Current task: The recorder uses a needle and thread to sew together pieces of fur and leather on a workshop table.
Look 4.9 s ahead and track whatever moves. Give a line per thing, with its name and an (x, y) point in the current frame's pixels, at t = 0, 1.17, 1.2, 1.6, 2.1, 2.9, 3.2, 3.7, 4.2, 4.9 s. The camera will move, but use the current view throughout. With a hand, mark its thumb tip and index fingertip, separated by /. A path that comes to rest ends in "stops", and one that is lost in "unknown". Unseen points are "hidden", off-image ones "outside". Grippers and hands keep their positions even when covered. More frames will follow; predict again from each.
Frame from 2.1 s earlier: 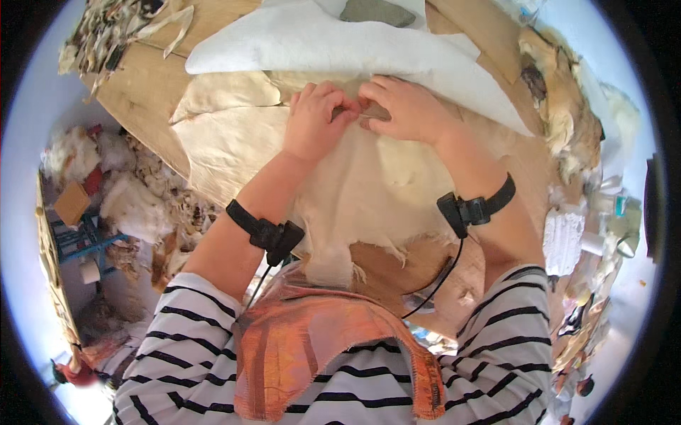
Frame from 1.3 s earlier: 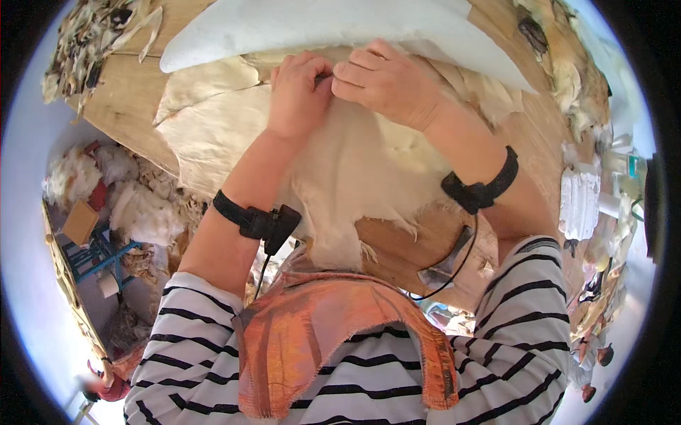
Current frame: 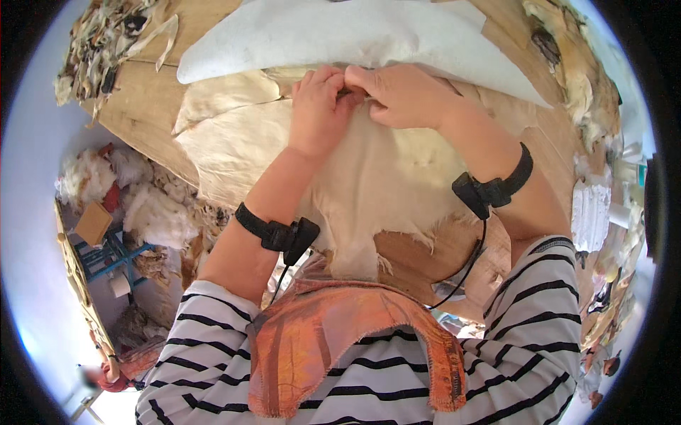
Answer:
cream leather hide: (338, 165) (340, 163) (339, 165) (334, 163) (340, 158) (336, 149) (355, 164) (372, 167) (356, 146) (363, 152)
left hand: (356, 96)/(355, 91) (357, 99)/(356, 93) (356, 98)/(356, 93) (350, 98)/(350, 87) (360, 94)/(363, 90) (366, 87)/(367, 86) (383, 131)/(394, 95) (417, 127)/(426, 101) (439, 126)/(439, 118) (439, 143)/(448, 119)
right hand: (380, 108)/(367, 88) (379, 94)/(375, 80) (379, 96)/(373, 81) (373, 107)/(360, 99) (385, 87)/(388, 84) (354, 89)/(351, 83) (463, 199)/(477, 192) (574, 236)/(585, 227) (526, 163)/(523, 150) (474, 143)/(474, 131)

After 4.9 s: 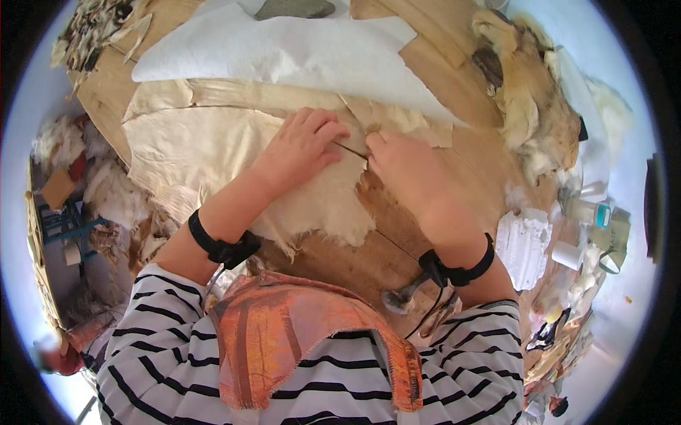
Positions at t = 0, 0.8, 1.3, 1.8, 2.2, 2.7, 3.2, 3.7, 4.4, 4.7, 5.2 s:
left hand: (332, 156)/(342, 133) (334, 142)/(335, 135) (333, 139)/(332, 134) (332, 141)/(332, 136) (325, 134)/(329, 129) (335, 137)/(334, 131) stops
right hand: (373, 159)/(375, 148) (353, 153)/(361, 140) (357, 129)/(358, 128) (348, 147)/(347, 124) (346, 151)/(340, 143) (364, 120)/(364, 114) (354, 140)/(354, 131) (345, 149)/(334, 129) (355, 125)/(355, 121) (357, 134)/(359, 132) (352, 141)/(348, 122)

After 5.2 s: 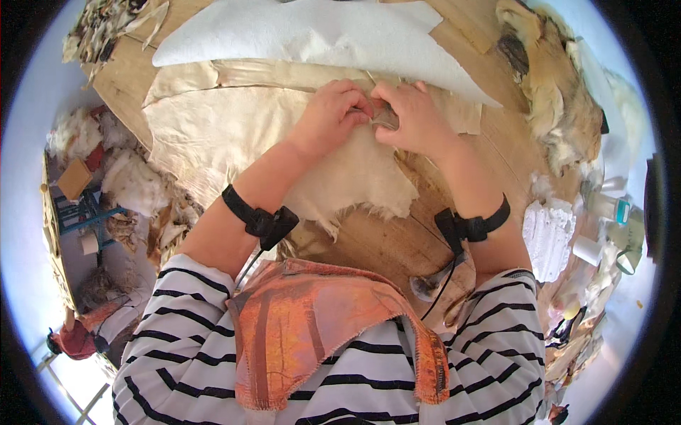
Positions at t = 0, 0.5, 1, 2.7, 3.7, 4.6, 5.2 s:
cream leather hide: (271, 138) (266, 131) (272, 129) (241, 132) stops
length of white thread: hidden hidden hidden (113, 87) (285, 305) hidden hidden
left hand: (362, 118)/(363, 112) (359, 110)/(361, 106) (360, 110)/(365, 104) (130, 137)/(132, 129) (71, 168)/(78, 149) (140, 230)/(143, 227) (127, 278)/(130, 279)
right hand: (383, 123)/(379, 103) (376, 120)/(368, 111) (375, 114)/(371, 113) (116, 89)/(115, 92) (389, 347)/(390, 345) (152, 223)/(154, 205) (135, 284)/(138, 279)

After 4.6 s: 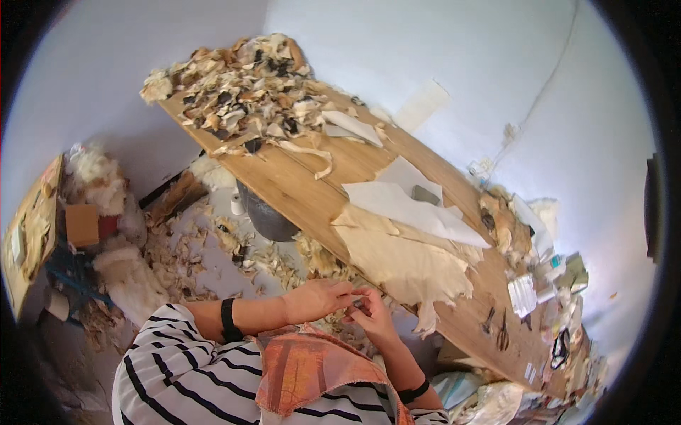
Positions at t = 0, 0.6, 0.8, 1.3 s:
left hand: (341, 310)/(351, 306) (379, 328)/(381, 329) (381, 337)/(381, 337) (404, 308)/(411, 301)
right hand: (354, 305)/(351, 294) (410, 318)/(402, 321) (442, 315)/(432, 317) (409, 313)/(406, 313)

